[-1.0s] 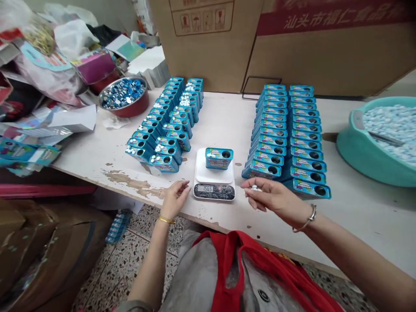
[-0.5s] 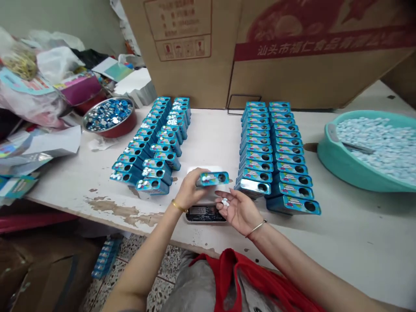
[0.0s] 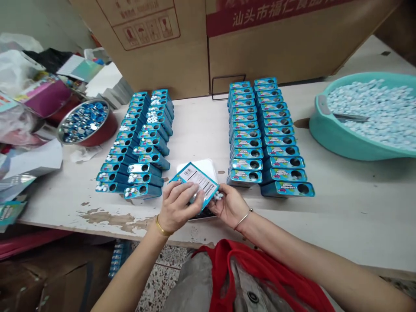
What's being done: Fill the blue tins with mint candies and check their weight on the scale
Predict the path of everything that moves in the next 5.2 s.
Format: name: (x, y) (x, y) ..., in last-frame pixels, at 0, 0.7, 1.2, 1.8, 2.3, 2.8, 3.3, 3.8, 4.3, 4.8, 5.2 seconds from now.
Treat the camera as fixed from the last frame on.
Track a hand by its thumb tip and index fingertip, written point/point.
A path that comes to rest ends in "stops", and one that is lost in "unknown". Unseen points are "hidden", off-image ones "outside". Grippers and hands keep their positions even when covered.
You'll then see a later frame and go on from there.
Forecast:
blue mint tin: (194, 185) (194, 176) stops
handful of white mints: (218, 196) (231, 199) (241, 216) (245, 220) (233, 204) (248, 226) (246, 229) (238, 217) (250, 231) (250, 233) hidden
left hand: (195, 196)/(206, 196) (199, 182)/(191, 170) (239, 225)/(241, 214) (240, 221)/(242, 218) (204, 174)/(204, 167) (246, 222)/(245, 219) (237, 224)/(241, 223) (203, 174)/(203, 173) (167, 184)/(167, 184) (170, 188)/(170, 188) (174, 188)/(174, 187)
right hand: (211, 184)/(211, 187) (226, 189)/(222, 189) (235, 206)/(228, 202) (237, 209)/(235, 205) (229, 193)/(219, 190) (239, 205)/(231, 205) (238, 215)/(239, 215) (233, 204)/(223, 200) (239, 214)/(237, 216) (234, 214)/(231, 220) (198, 173)/(196, 167)

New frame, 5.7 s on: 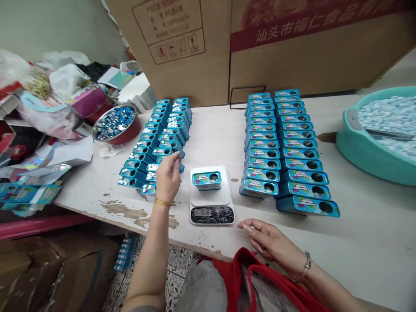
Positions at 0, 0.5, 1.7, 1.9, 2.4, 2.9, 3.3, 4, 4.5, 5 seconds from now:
blue mint tin: (207, 180) (207, 180) (264, 206) (266, 202) (262, 201) stops
blue mint tin: (149, 190) (149, 190) (149, 190) (149, 190) (157, 191) (206, 183) (206, 183) (204, 182) (206, 187) (199, 190)
handful of white mints: hidden hidden hidden hidden (254, 249) (252, 255) (252, 237) (231, 213) (226, 202) (222, 204)
left hand: (179, 160)/(182, 153) (188, 175)/(191, 173) (262, 210)/(269, 198) (266, 207)/(270, 196) (161, 198)/(159, 196) (211, 185)/(209, 184) (190, 179)/(187, 171) (208, 192)/(200, 169) (208, 198)/(219, 196) (203, 198)/(211, 198)
right hand: (243, 223)/(238, 228) (237, 228)/(234, 236) (242, 231)/(237, 241) (244, 233)/(241, 245) (241, 237)/(239, 239) (240, 242)/(239, 247) (245, 239)/(241, 237) (230, 197)/(220, 203) (221, 189)/(217, 186) (216, 190)/(215, 191)

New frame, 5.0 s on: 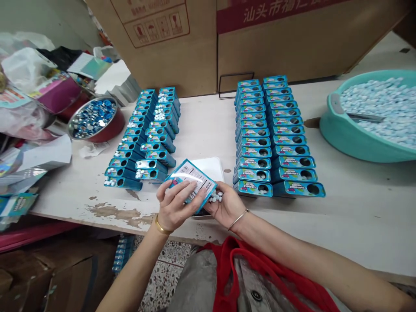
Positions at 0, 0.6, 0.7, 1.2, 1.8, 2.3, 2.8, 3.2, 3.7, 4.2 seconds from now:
blue mint tin: (192, 185) (189, 186) (191, 183) (197, 170) stops
handful of white mints: (216, 196) (214, 197) (213, 194) (227, 204) (245, 224) (241, 219) (226, 189) (234, 201) (245, 228) (240, 219)
left hand: (196, 192)/(205, 191) (195, 193)/(204, 192) (194, 194)/(203, 190) (203, 177)/(194, 165) (242, 227)/(241, 221) (234, 221)/(236, 221) (209, 182)/(214, 181) (209, 173)/(212, 166) (238, 228)/(238, 228) (227, 213)/(230, 211)
right hand: (209, 182)/(208, 183) (207, 184)/(207, 186) (207, 183)/(206, 185) (222, 192)/(216, 194) (234, 210)/(228, 207) (233, 208)/(229, 206) (222, 177)/(214, 171) (230, 188)/(217, 183) (235, 215)/(232, 215) (232, 206)/(227, 203)

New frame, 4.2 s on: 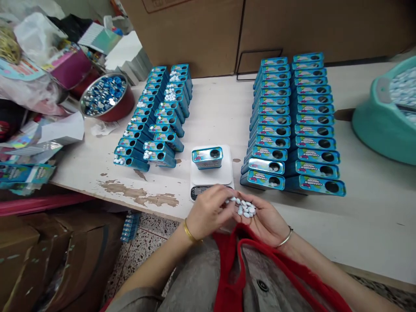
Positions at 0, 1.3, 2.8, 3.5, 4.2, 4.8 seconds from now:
blue mint tin: (207, 157) (207, 157) (228, 72) (244, 75) stops
blue mint tin: (159, 158) (159, 158) hidden (162, 150) (198, 158) (208, 157)
handful of white mints: (245, 208) (254, 218) hidden (262, 213) (253, 222) (255, 216)
left hand: (233, 200)/(236, 199) (251, 220)/(246, 219) (232, 70)/(237, 60) (175, 143)/(172, 134) (202, 162)/(196, 161) (252, 218)/(249, 211)

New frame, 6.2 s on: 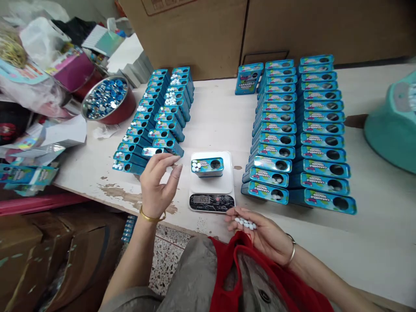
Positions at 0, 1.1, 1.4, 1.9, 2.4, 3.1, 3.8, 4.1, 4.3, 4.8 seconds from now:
left hand: (181, 168)/(182, 160) (205, 179)/(204, 159) (208, 172)/(208, 152) (190, 176)/(186, 159) (186, 182)/(184, 168) (212, 177)/(213, 159) (173, 181)/(169, 171) (178, 180)/(177, 171) (191, 179)/(187, 165) (207, 176)/(207, 158)
right hand: (237, 211)/(230, 213) (225, 182)/(224, 191) (206, 163)/(210, 170) (207, 156)/(210, 156) (241, 166)/(239, 172) (211, 164)/(203, 151) (238, 161)/(235, 160) (207, 160)/(213, 163) (223, 150)/(218, 141) (252, 167)/(244, 167)

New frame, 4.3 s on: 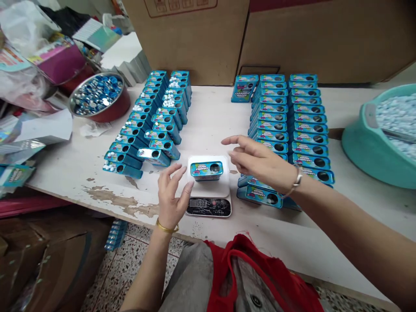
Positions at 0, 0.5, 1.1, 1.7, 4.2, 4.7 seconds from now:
blue mint tin: (153, 157) (153, 157) (153, 157) (153, 157) (210, 170) (210, 170)
left hand: (192, 183)/(188, 167) (207, 179)/(208, 162) (177, 176)/(176, 162) (193, 179)/(192, 164) (216, 174)/(211, 173) (182, 167)/(178, 160)
right hand: (226, 154)/(220, 145) (254, 171)/(244, 171) (251, 168)/(248, 174) (227, 167)/(228, 173) unknown

